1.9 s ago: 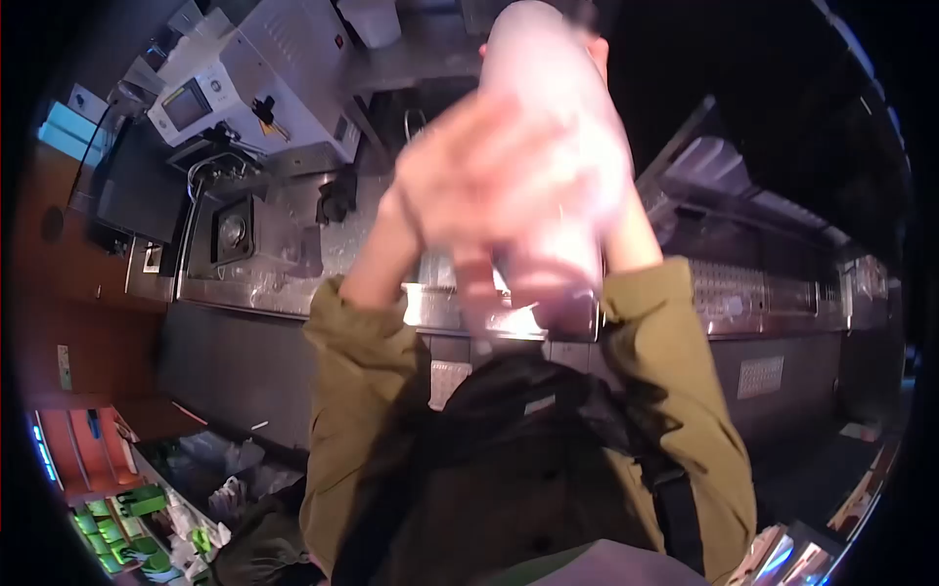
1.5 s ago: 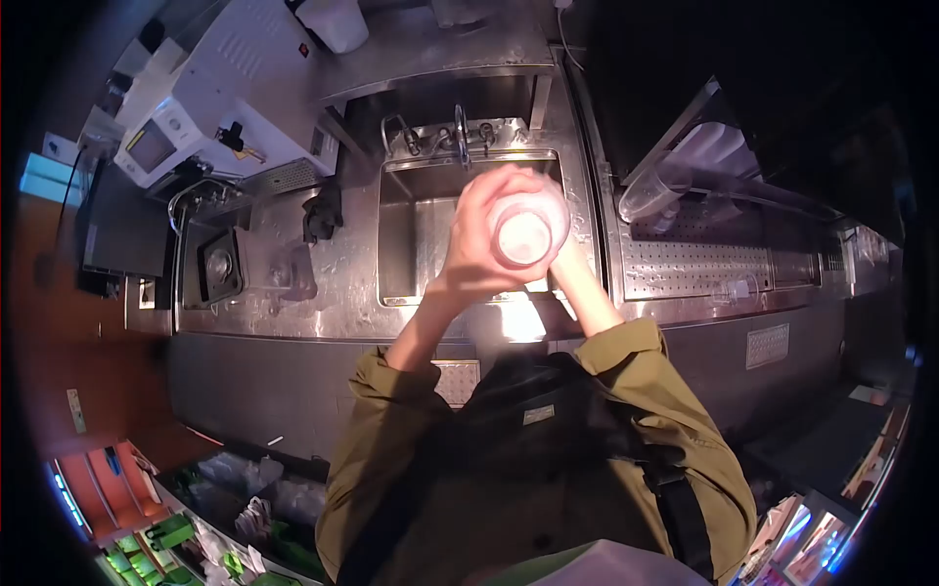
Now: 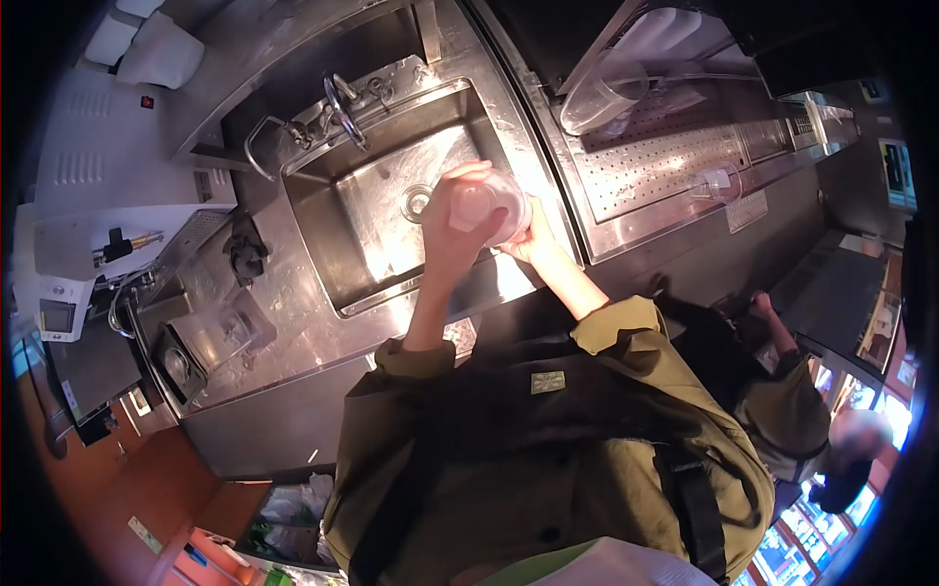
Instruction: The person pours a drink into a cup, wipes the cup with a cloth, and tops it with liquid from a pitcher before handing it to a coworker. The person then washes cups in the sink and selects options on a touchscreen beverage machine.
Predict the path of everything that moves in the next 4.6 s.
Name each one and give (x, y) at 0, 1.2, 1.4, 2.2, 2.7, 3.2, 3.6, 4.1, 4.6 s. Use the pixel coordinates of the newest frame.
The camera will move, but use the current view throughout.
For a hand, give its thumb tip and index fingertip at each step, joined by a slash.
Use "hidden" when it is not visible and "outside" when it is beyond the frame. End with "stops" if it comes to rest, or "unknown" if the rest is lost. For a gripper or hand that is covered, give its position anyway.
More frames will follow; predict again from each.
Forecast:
clear shaker body: (502, 214) (715, 236) (760, 228) (753, 215) (747, 207) (750, 209) (750, 209) (756, 208) (758, 207)
clear domed shaker lid: (475, 207) (415, 202) (419, 205) (720, 177) (735, 198) stops
left hand: (498, 211)/(485, 171) (419, 187)/(406, 184) (422, 185)/(406, 183) (723, 154)/(720, 153) (744, 176)/(742, 178) (732, 180)/(731, 181) (731, 181)/(732, 182) (740, 183)/(742, 184) (740, 179)/(740, 182)
right hand: (521, 192)/(491, 193) (744, 228)/(724, 213) (779, 234)/(768, 218) (776, 222)/(763, 210) (778, 216)/(767, 212) (783, 213)/(775, 230) (783, 212)/(777, 230) (789, 212)/(784, 231) (790, 209)/(787, 228)

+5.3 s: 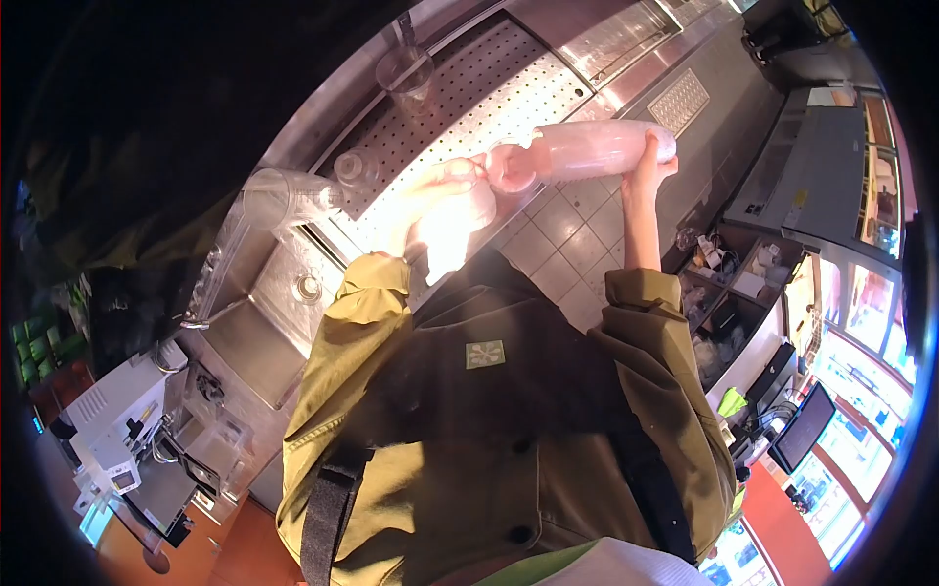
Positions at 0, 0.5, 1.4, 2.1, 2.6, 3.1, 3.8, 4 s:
clear shaker body: (602, 151) (600, 149) (601, 142) (596, 131) (370, 336) (306, 321) stops
clear domed shaker lid: (459, 209) (445, 209) (277, 320) (248, 362) (226, 381) (235, 421) (251, 385) (263, 378)
left hand: (462, 184)/(480, 180) (442, 181)/(464, 179) (274, 320)/(274, 296) (241, 366)/(238, 355) (214, 394)/(219, 376) (220, 425)/(225, 409) (226, 390)/(240, 370) (235, 381)/(252, 360)
right hand: (647, 132)/(670, 151) (647, 131)/(672, 150) (644, 125)/(675, 139) (644, 133)/(649, 134) (355, 351)/(358, 316) (294, 304)/(307, 286) (468, 214)/(499, 204) (493, 194)/(547, 176)

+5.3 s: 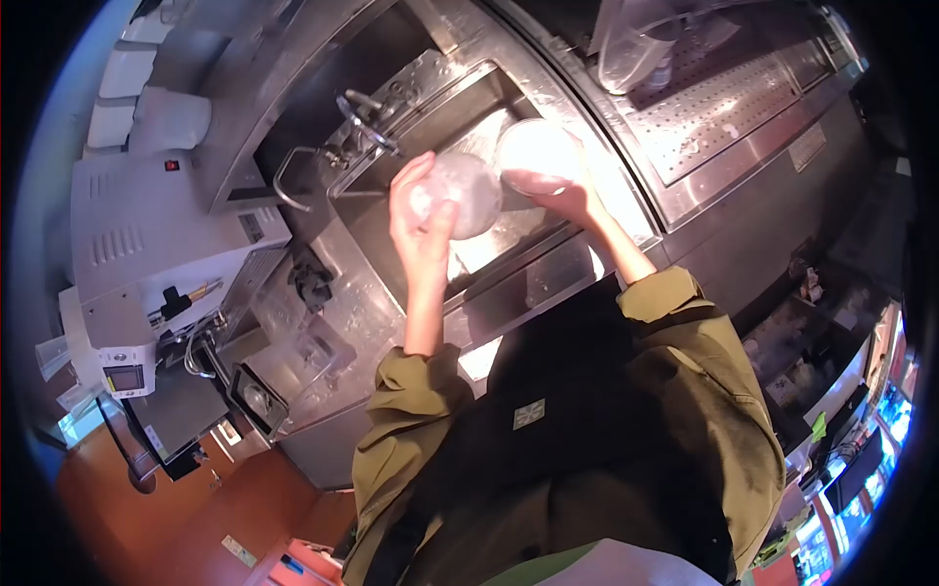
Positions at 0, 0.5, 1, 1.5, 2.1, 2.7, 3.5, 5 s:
clear domed shaker lid: (456, 196) (453, 186) (411, 196) (491, 184) (435, 197) (482, 187) (470, 197) (401, 206)
clear plastic drink cup: (538, 158) (480, 186) (500, 184) (508, 186) (516, 191) (510, 195) (514, 200) (496, 203)
left hand: (455, 201)/(428, 163) (470, 190)/(446, 159) (435, 198)/(410, 175) (518, 197)/(495, 162) (455, 202)/(433, 175) (499, 200)/(479, 163) (488, 200)/(467, 166) (429, 211)/(409, 190)
right hand: (520, 191)/(526, 150) (458, 222)/(473, 157) (489, 216)/(505, 153) (494, 216)/(503, 158) (504, 216)/(518, 159) (500, 220)/(513, 163) (504, 223)/(516, 169) (487, 229)/(480, 182)

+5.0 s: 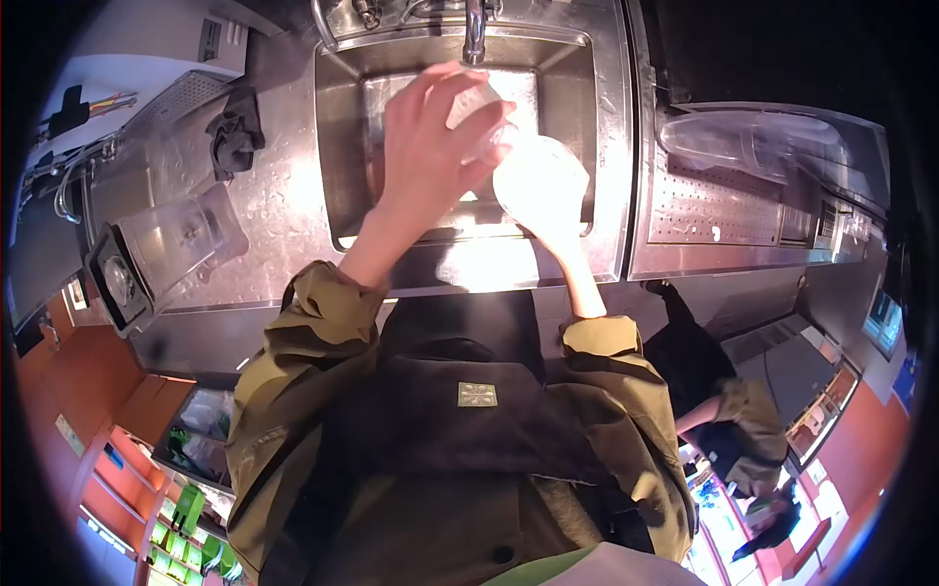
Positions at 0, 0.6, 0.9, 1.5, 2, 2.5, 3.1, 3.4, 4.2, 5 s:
clear domed shaker lid: (477, 125) (514, 131) (445, 131) (442, 175) hidden hidden hidden hidden hidden (391, 248)
clear plastic drink cup: (538, 179) (535, 183) (545, 182) (591, 212) (536, 252) (452, 519) (442, 555) (367, 552) (172, 469) (91, 434)
left hand: (502, 153)/(510, 118) (531, 160)/(543, 124) (463, 143)/(454, 113) (453, 152)/(446, 142) (391, 270)/(377, 255) (502, 483)/(491, 480) (500, 511)/(490, 508) (418, 515)/(413, 512) unknown
right hand: (505, 195)/(541, 150) (502, 190)/(540, 145) (513, 195)/(552, 151) (554, 226)/(612, 181) (536, 297)/(555, 197) (481, 506)/(427, 528) (464, 550)/(423, 559) (385, 545)/(350, 557) (208, 487)/(140, 448) unknown

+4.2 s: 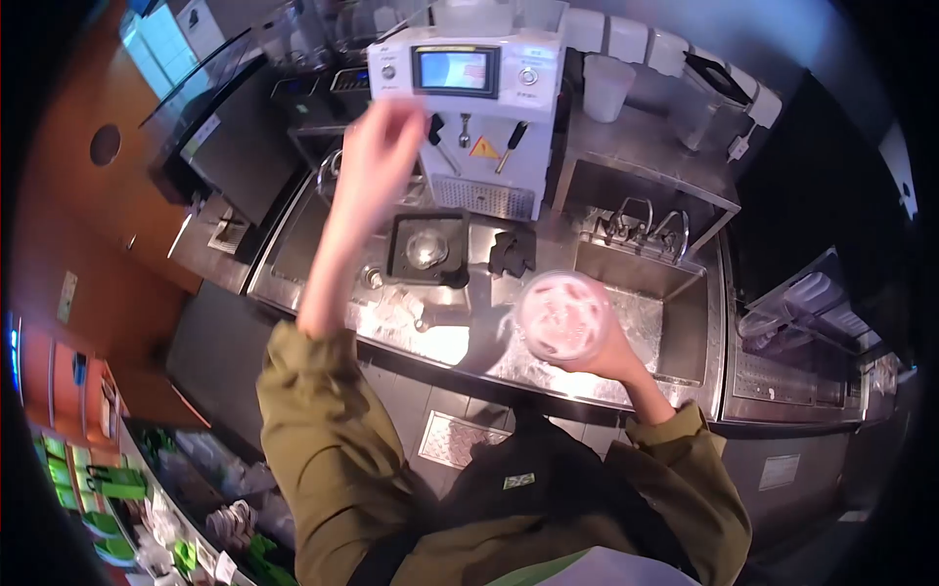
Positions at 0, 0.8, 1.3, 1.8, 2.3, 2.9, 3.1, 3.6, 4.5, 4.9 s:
clear plastic drink cup: (565, 319) (674, 227) (661, 222) (652, 233) (673, 237) (627, 246) (501, 295) (278, 581) outside outside
white cloth: hidden hidden (613, 246) (617, 253) (558, 163) hidden hidden hidden hidden hidden
left hand: (421, 121)/(421, 115) outside (613, 229)/(596, 223) (604, 224)/(595, 217) (555, 128)/(535, 122) outside (253, 408)/(259, 389) outside outside outside
right hand: (554, 366)/(569, 283) (671, 270)/(681, 199) (655, 267)/(662, 200) (644, 279)/(652, 209) (665, 285)/(672, 212) (611, 291)/(616, 215) (490, 349)/(459, 272) (305, 582)/(250, 566) outside outside

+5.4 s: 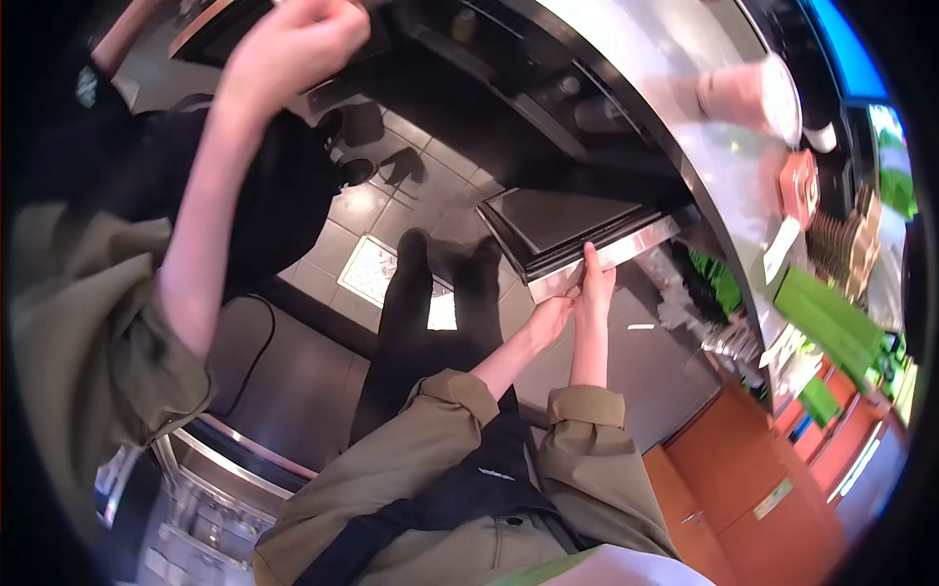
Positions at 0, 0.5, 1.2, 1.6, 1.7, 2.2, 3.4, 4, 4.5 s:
steel fridge door: (575, 234) (615, 261) (611, 258) (582, 201) (579, 175) (574, 159) hidden hidden hidden
white lidded pitcher: (599, 114) (599, 114) (567, 162) (421, 185) (371, 148) hidden hidden hidden hidden
left hand: (574, 298)/(581, 278) (544, 161)/(539, 160) (554, 175)/(549, 184) (417, 277)/(427, 297) (363, 313)/(377, 334) unknown
right hand: (592, 248)/(595, 245) (644, 328)/(660, 322) (632, 330)/(645, 323) (599, 247)/(591, 228) (597, 208)/(593, 193) (634, 192)/(616, 177) (494, 223)/(493, 208) (464, 218)/(461, 204) (468, 221)/(467, 206)

